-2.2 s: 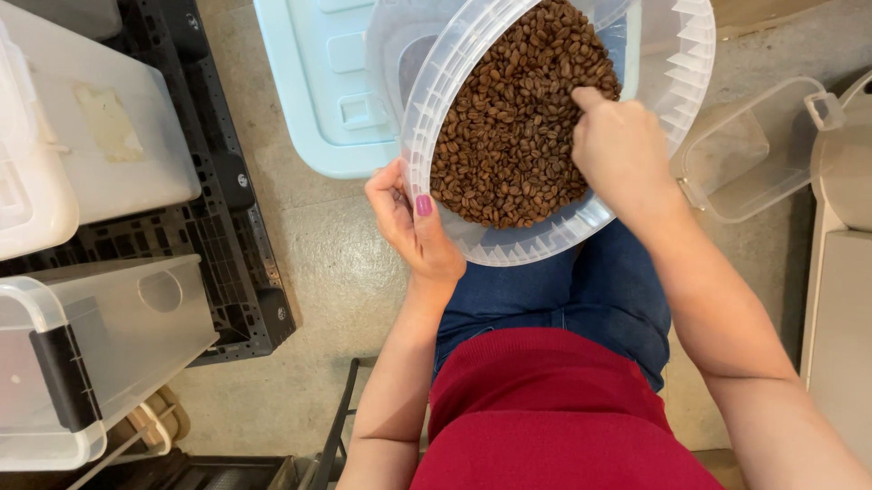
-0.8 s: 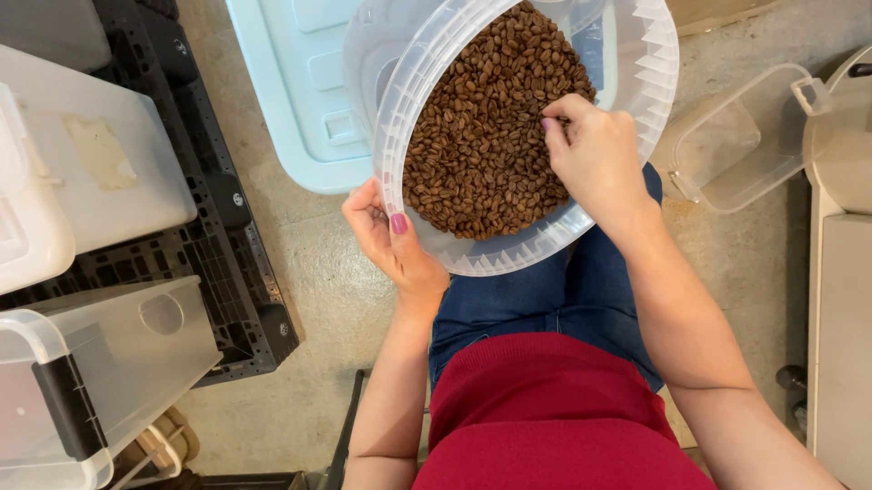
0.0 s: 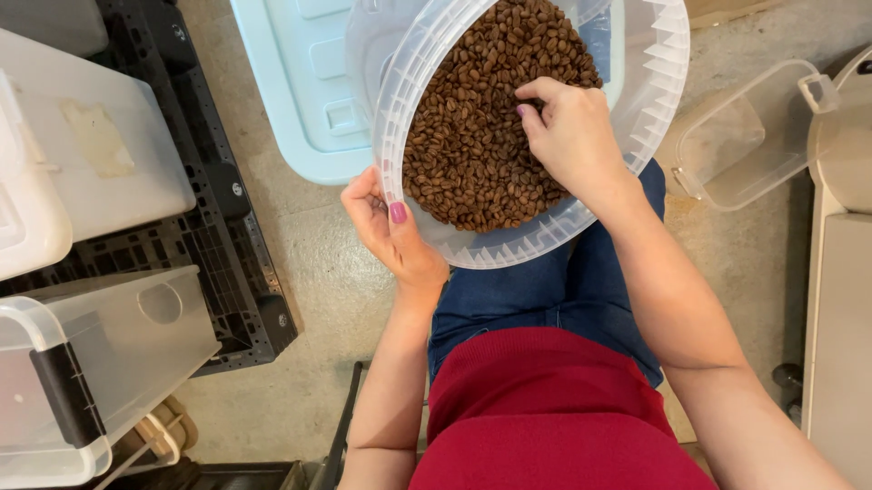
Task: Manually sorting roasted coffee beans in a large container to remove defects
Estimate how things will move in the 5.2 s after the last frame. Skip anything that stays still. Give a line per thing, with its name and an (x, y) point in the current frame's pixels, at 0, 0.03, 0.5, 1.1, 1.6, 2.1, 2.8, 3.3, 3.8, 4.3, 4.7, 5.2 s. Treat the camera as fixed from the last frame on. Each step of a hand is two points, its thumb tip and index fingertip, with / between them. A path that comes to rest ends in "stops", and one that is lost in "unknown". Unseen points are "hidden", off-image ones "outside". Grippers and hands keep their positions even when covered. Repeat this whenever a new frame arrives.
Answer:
clear plastic bucket of coffee beans: (515, 113) (515, 113) (515, 115) (517, 118) (515, 114) (512, 117) (513, 118) (515, 118) (518, 119) (512, 118) (512, 119) (488, 116)
left hand: (394, 207)/(382, 169) (394, 206)/(382, 168) (396, 205)/(383, 168) (398, 204)/(386, 171) (398, 200)/(386, 170) (398, 201)/(386, 170) (397, 204)/(386, 170) (402, 206)/(390, 174) (402, 208)/(390, 174) (398, 210)/(385, 177) (392, 209)/(379, 180) (383, 191)/(355, 170)
right hand: (529, 108)/(521, 97) (530, 109)/(522, 99) (549, 124)/(538, 123) (526, 154)/(515, 150) (521, 144)/(515, 147) (476, 181)/(459, 179) (488, 158)/(498, 185) (472, 180)/(451, 177) (463, 178)/(453, 178) (499, 186)/(497, 196) (550, 182)/(555, 187) (537, 114)/(526, 106)

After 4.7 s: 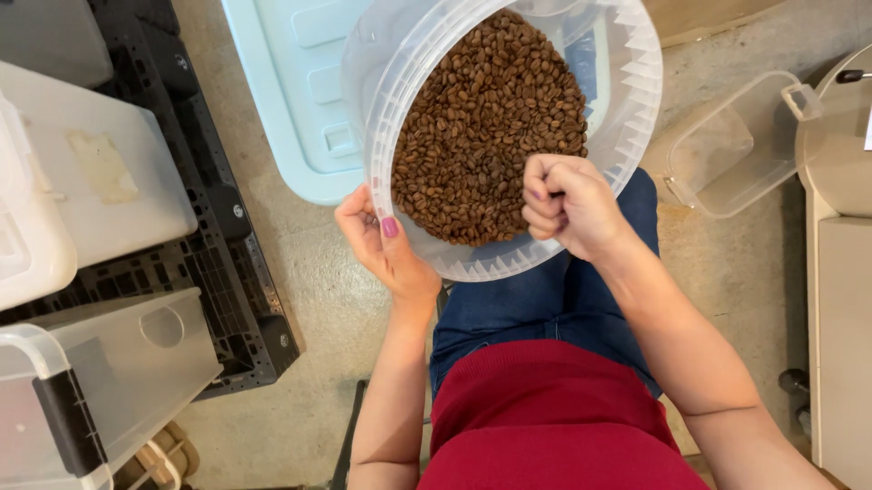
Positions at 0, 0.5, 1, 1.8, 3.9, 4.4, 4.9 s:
clear plastic bucket of coffee beans: (501, 125) (479, 123) (479, 125) (487, 122) hidden hidden hidden
small handful of defective coffee beans: hidden hidden hidden (519, 164) (588, 27) (588, 27) hidden
left hand: (386, 215)/(373, 186) (377, 197)/(349, 177) (390, 194)/(359, 181) (398, 191)/(364, 175) unknown
right hand: (542, 186)/(546, 191) (527, 119)/(516, 112) (507, 121)/(500, 114) (529, 125)/(485, 136) (816, 213)/(753, 187) (831, 356)/(805, 338) (839, 409)/(842, 393)

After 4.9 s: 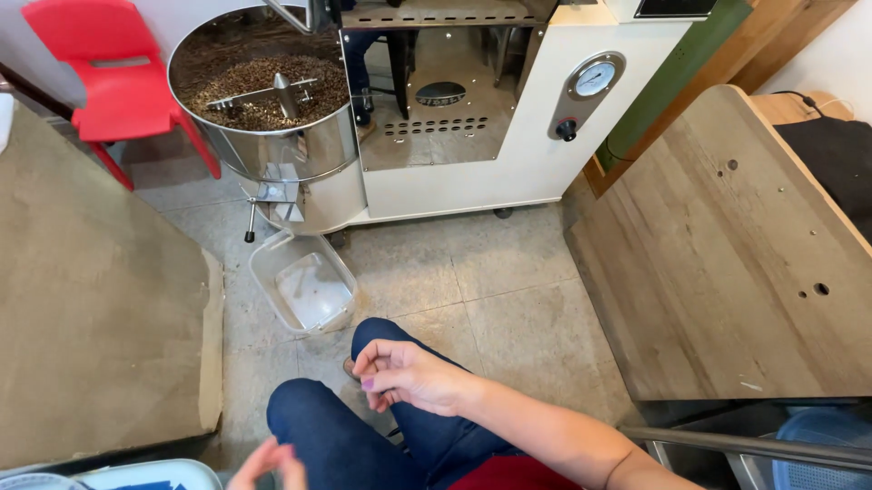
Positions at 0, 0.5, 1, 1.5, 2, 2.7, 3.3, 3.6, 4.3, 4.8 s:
left hand: (294, 462)/(276, 440) (368, 443)/(350, 413) (371, 430)/(358, 402) (377, 409)/(373, 397) (368, 415)/(373, 415) (371, 414)/(373, 414) (366, 415)/(368, 412) (355, 445)/(355, 442) outside outside
right hand: (367, 383)/(360, 373) (395, 357)/(389, 342) (398, 350)/(393, 341) (399, 343)/(395, 337) (401, 341)/(394, 336) (397, 345)/(390, 342) (391, 350)/(383, 350) (369, 382)/(360, 385) outside outside

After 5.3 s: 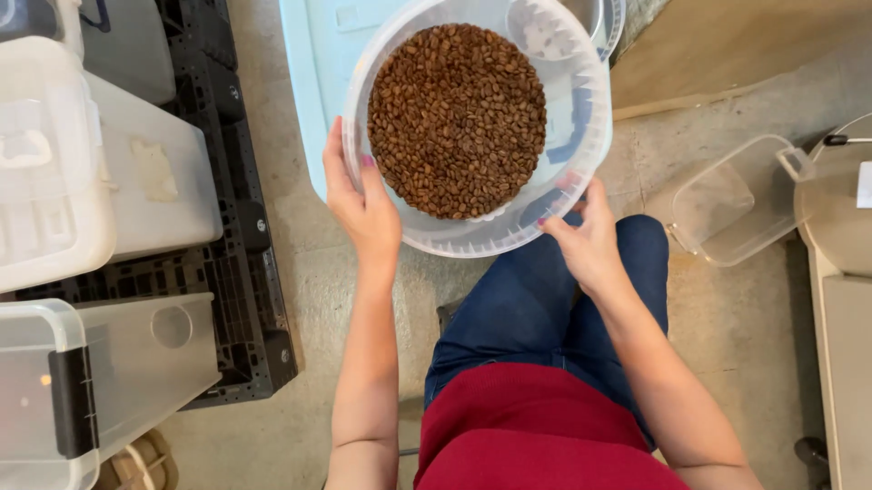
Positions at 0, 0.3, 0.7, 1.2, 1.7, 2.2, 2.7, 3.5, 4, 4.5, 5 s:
clear plastic bucket of coffee beans: (474, 120) (453, 106) (448, 101) (457, 99) (459, 100) (462, 104) (465, 104) (463, 100) (460, 102) (455, 107) (450, 110)
left hand: (362, 158)/(337, 118) (345, 154)/(319, 116) (356, 162)/(326, 124) (359, 162)/(330, 120) (364, 161)/(334, 117) (366, 161)/(332, 116) (367, 163)/(336, 118) (366, 164)/(336, 120) (364, 164)/(333, 119) (357, 161)/(327, 120) (346, 155)/(317, 117)
right hand: (537, 224)/(558, 181) (537, 197)/(577, 152) (456, 107)/(462, 98) (462, 94)/(454, 84) (462, 61)/(462, 50) (502, 91)/(489, 83) (484, 117)/(475, 114) (450, 130)/(443, 112) (443, 127)/(439, 121) (470, 130)/(457, 145) (443, 158)/(427, 157)

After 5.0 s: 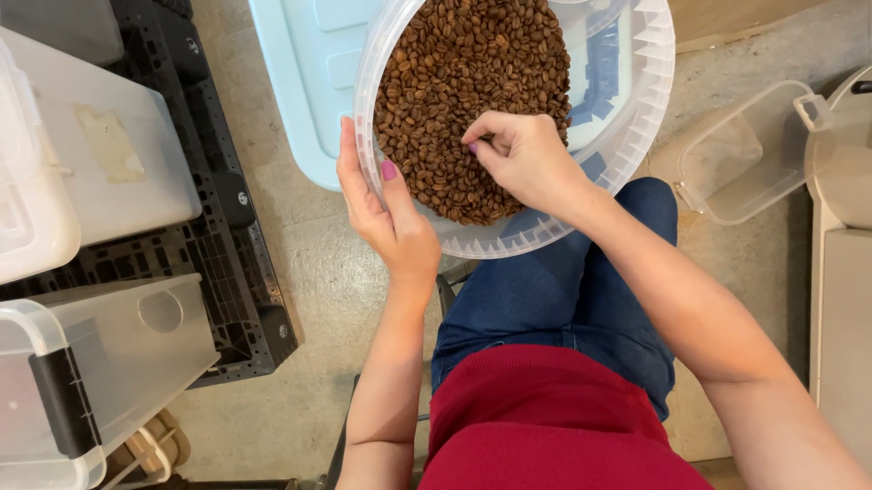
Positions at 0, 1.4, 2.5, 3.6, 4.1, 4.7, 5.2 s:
clear plastic bucket of coffee beans: (511, 109) (524, 106) (531, 107) stops
left hand: (382, 162)/(346, 121) (378, 184)/(361, 127) (395, 181)/(374, 127) (388, 173)/(366, 117) stops
right hand: (483, 149)/(466, 148) (476, 166)/(460, 182) (505, 85)/(491, 92) (500, 160)/(483, 154) (508, 142)/(500, 141) (509, 175)/(485, 179) (481, 190)/(470, 189)

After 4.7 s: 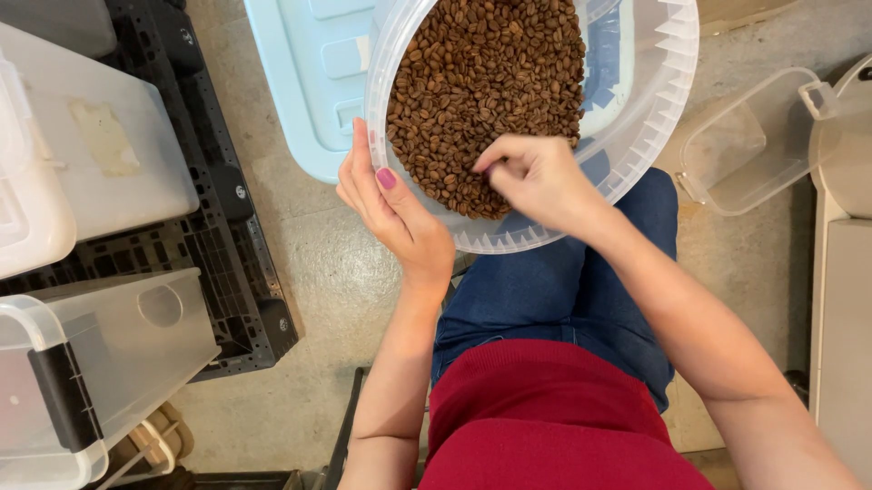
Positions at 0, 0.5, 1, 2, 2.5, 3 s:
left hand: (375, 169)/(351, 113) (375, 169)/(351, 116) (372, 168)/(348, 115) (374, 168)/(351, 116) (373, 174)/(349, 118) (396, 179)/(371, 130)
right hand: (502, 170)/(478, 175) (474, 186)/(463, 186) (522, 161)/(522, 183) (496, 157)/(477, 159) (493, 155)/(474, 153) (477, 70)/(473, 52)

